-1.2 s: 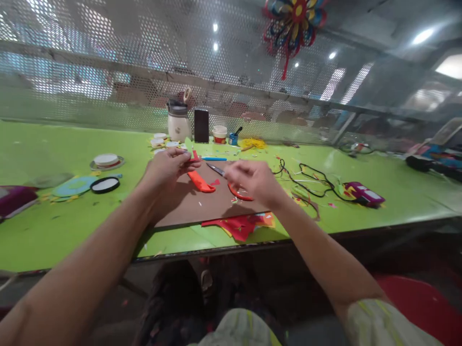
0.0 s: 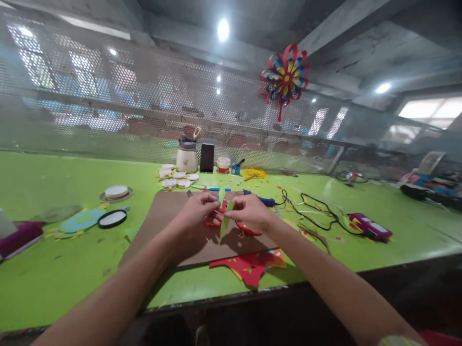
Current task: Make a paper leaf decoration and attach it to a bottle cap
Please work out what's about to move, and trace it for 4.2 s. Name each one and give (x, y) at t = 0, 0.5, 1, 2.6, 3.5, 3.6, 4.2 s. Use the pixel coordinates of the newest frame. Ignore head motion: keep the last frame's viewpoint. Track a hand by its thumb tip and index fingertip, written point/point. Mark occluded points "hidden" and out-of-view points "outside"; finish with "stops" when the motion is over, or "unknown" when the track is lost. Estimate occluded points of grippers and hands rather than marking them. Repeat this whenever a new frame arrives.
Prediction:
long pointed green paper leaf: (224, 225) (223, 217) (227, 218) (229, 207) (223, 215) (223, 213) (227, 217)
small green paper leaf with red base: (222, 195) (220, 195) (219, 195) (227, 195) (217, 189) (215, 189) (219, 189)
left hand: (225, 205)/(219, 206) (222, 204)/(218, 205) (222, 200)/(217, 196) (233, 205)/(230, 210) (227, 201)/(221, 201) (225, 199)/(219, 199) (229, 200)/(223, 204)
right hand: (223, 216)/(231, 216) (226, 204)/(229, 212) (230, 203)/(236, 211) (233, 201)/(236, 206) (224, 220)/(229, 225) (223, 219)/(228, 224) (229, 224)/(232, 225)

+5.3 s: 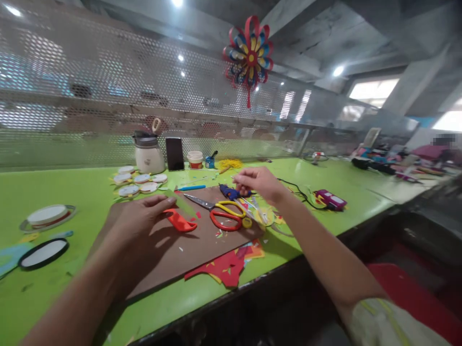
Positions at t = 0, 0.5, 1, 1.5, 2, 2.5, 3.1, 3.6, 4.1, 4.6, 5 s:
long pointed green paper leaf: (184, 206) (177, 200) (170, 195) (168, 200) (157, 195) (144, 192) (149, 196) (147, 196) (148, 197) (150, 197) (153, 199)
small green paper leaf with red base: hidden hidden hidden hidden (133, 180) (113, 174) (127, 177) (125, 178) (128, 180) (132, 187) (135, 188)
scissors with red and yellow handles: (215, 210) (215, 210) (215, 210) (212, 213) (215, 208) (210, 216) (200, 231) (198, 231) (200, 234) stops
right hand: (234, 182)/(235, 186) (275, 203)/(273, 206) (250, 216)/(245, 218) (219, 220)/(212, 211) (215, 217)/(210, 210) unknown

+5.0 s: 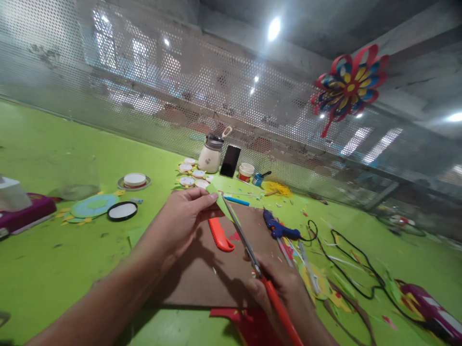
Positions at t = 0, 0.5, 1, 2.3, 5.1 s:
long pointed green paper leaf: (222, 206) (224, 208) (227, 206) (260, 220) (221, 204)
scissors with red and yellow handles: (259, 273) (260, 272) (275, 252) (311, 239) hidden
right hand: (247, 282)/(242, 264) (253, 271)/(248, 254) (260, 250)/(255, 240) (275, 236)/(279, 223) unknown

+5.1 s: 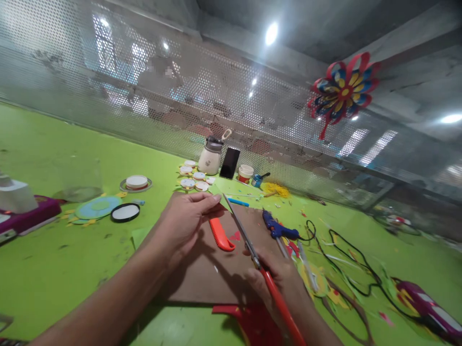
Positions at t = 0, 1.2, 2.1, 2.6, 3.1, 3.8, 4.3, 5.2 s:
long pointed green paper leaf: (223, 204) (245, 226) (252, 226) hidden hidden (244, 233) (252, 237) (246, 240)
small green paper leaf with red base: hidden (246, 203) (255, 204) (245, 202) (244, 205) (244, 210) (248, 213) (247, 213)
left hand: (225, 197)/(222, 203) (245, 222)/(243, 231) (255, 227)/(252, 238) (251, 228)/(251, 228) unknown

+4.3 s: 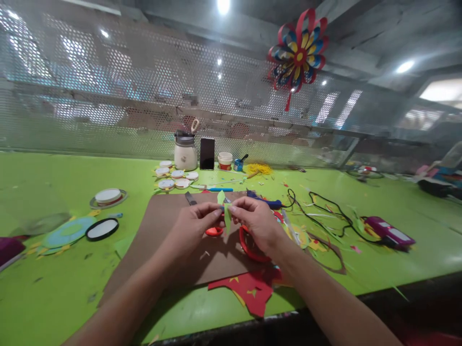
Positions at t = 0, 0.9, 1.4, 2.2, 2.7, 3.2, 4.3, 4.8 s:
long pointed green paper leaf: (227, 220) (223, 223) (221, 224) (221, 221) (220, 218) (219, 217) stops
small green paper leaf with red base: (221, 199) (220, 199) (219, 201) (222, 201) (221, 197) (224, 195) (225, 191) (225, 190)
left hand: (227, 212)/(227, 213) (225, 211)/(216, 212) (224, 210)/(217, 208) (224, 214)/(224, 217) (228, 206)/(223, 213) (225, 207)/(221, 211) (226, 210)/(223, 211) (226, 208)/(220, 207)
right hand: (228, 208)/(232, 212) (223, 213)/(227, 214) (221, 214)/(223, 216) (223, 209)/(225, 210) (230, 203)/(230, 206) (229, 205)/(233, 197) (231, 203)/(235, 199) (235, 197)/(237, 194)

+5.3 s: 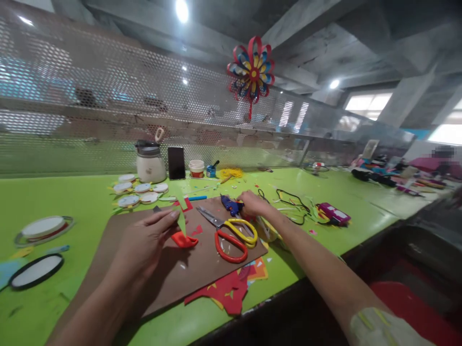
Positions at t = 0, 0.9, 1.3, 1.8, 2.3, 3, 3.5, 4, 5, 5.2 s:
long pointed green paper leaf: (182, 222) (182, 226) (182, 228) (182, 228) (182, 229) stops
right hand: (237, 204)/(237, 202) (232, 209)/(222, 213) (226, 218)/(224, 227) (229, 218)/(226, 227) (230, 218)/(227, 226) (229, 216)/(227, 226) (231, 215)/(232, 226) stops

